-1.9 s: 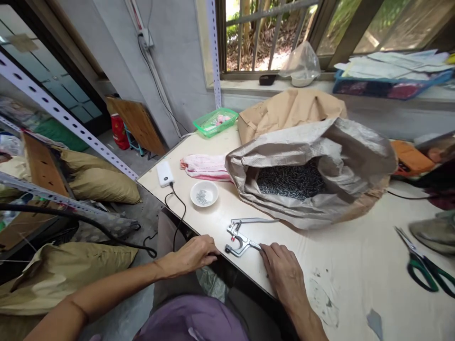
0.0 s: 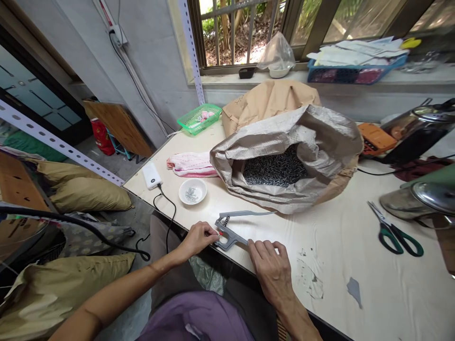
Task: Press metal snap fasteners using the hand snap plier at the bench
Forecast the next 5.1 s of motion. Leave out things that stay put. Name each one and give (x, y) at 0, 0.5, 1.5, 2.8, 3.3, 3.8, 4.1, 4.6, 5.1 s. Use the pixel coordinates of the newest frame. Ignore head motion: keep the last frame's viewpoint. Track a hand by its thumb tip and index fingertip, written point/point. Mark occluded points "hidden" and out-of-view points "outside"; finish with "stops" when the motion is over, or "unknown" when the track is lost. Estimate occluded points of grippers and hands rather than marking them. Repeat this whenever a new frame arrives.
silver hand snap plier: (232, 236) (232, 235) (246, 236) (234, 233) (236, 233) (234, 232) (233, 231) (232, 234) (231, 235)
left hand: (218, 237)/(216, 240) (218, 238)/(213, 243) (243, 246)/(244, 229) (212, 227)/(212, 230) (208, 259)/(208, 260) (195, 197)/(197, 197) (195, 192)/(198, 195) (220, 232)/(220, 234) (216, 237)/(217, 240)
right hand: (256, 246)/(248, 241) (244, 250)/(247, 226) (255, 244)/(254, 233) (253, 244)/(250, 243) (255, 247)/(250, 238) unknown

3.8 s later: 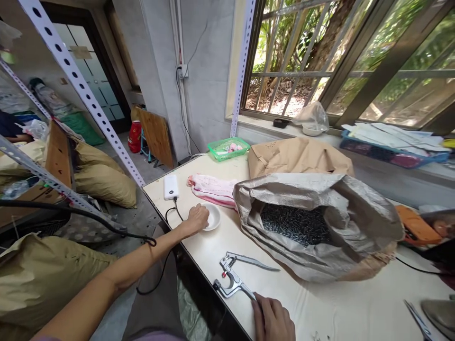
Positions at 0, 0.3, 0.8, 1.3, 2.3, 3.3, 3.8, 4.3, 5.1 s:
left hand: (204, 222)/(206, 223) (206, 218)/(209, 221) (222, 272)/(221, 274) (216, 276)/(216, 281) (214, 277)/(211, 279) stops

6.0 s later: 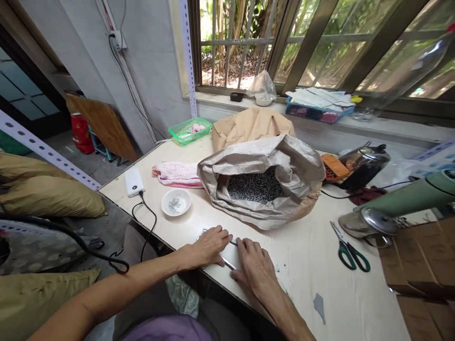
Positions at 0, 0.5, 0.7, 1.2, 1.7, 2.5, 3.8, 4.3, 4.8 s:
silver hand snap plier: (229, 254) (225, 257) (227, 251) (215, 249) (213, 245) stops
left hand: (223, 264)/(230, 241) (224, 262)/(220, 259) (223, 261)/(229, 241) (200, 251)/(195, 250) (196, 240)/(195, 245) (185, 241)/(187, 248) (180, 197)/(182, 199) (191, 240)/(194, 241) (179, 247)/(186, 249)
right hand: (235, 265)/(235, 241) (237, 264)/(234, 270) (234, 262)/(239, 243) (225, 261)/(222, 254) (227, 253)/(222, 252) (226, 254)/(224, 246) (225, 253)/(223, 246) (224, 254)/(223, 246) (224, 253)/(223, 252)

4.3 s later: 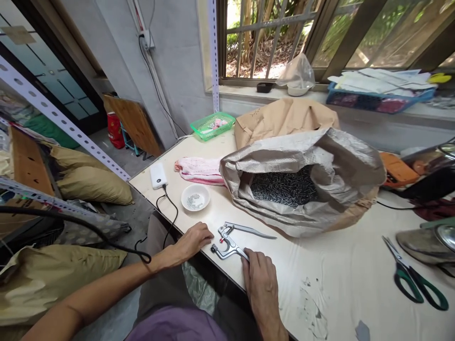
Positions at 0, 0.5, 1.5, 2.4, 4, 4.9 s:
left hand: (210, 239)/(213, 241) (198, 245)/(204, 248) (217, 246)/(217, 248) (213, 251)/(212, 254) (216, 252)/(212, 253) (219, 251)/(209, 251)
right hand: (244, 258)/(243, 250) (245, 258)/(243, 256) (249, 264)/(241, 253) (247, 259)/(241, 254) (246, 262)/(239, 262) (247, 262)/(252, 234)

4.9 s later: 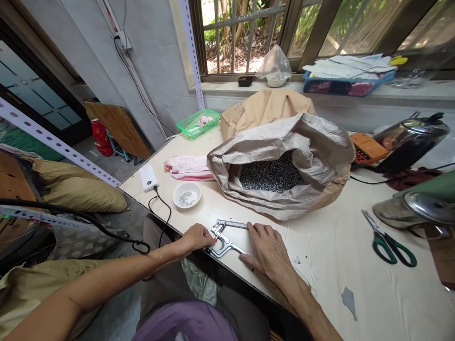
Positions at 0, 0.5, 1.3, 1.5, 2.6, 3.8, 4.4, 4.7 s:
silver hand snap plier: (228, 241) (227, 239) (229, 245) (232, 245) (244, 250) (228, 242) (227, 234) (237, 234)
left hand: (215, 243)/(206, 245) (211, 240)/(208, 244) (215, 246)/(210, 250) (213, 247)/(210, 251) (244, 262)/(251, 234) (216, 245)/(210, 247) (214, 231)/(209, 236) (209, 244)/(208, 249)
right hand: (243, 250)/(245, 223) (243, 249)/(240, 250) (248, 259)/(238, 249) (246, 252)/(246, 234) (252, 258)/(253, 236) (246, 256)/(243, 256) (246, 246)/(242, 249) (252, 245)/(250, 244)

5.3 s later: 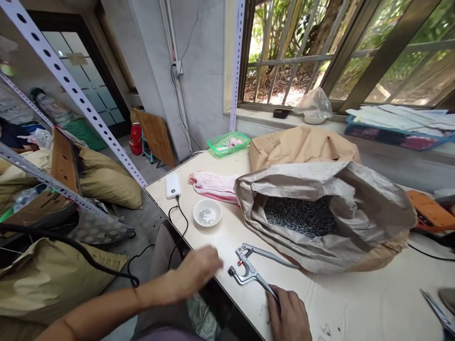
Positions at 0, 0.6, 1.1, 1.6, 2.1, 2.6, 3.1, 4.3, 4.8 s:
silver hand snap plier: (252, 270) (251, 268) (251, 270) (249, 273) (245, 273) (245, 274) (243, 277) (256, 284) (254, 285)
right hand: (268, 292)/(267, 284) (268, 292)/(265, 286) (270, 291)/(266, 288) (271, 296)/(265, 286) (269, 295)/(263, 292) (273, 300)/(263, 287) (262, 296)/(260, 284) (266, 293)/(267, 295) (258, 300)/(267, 272)

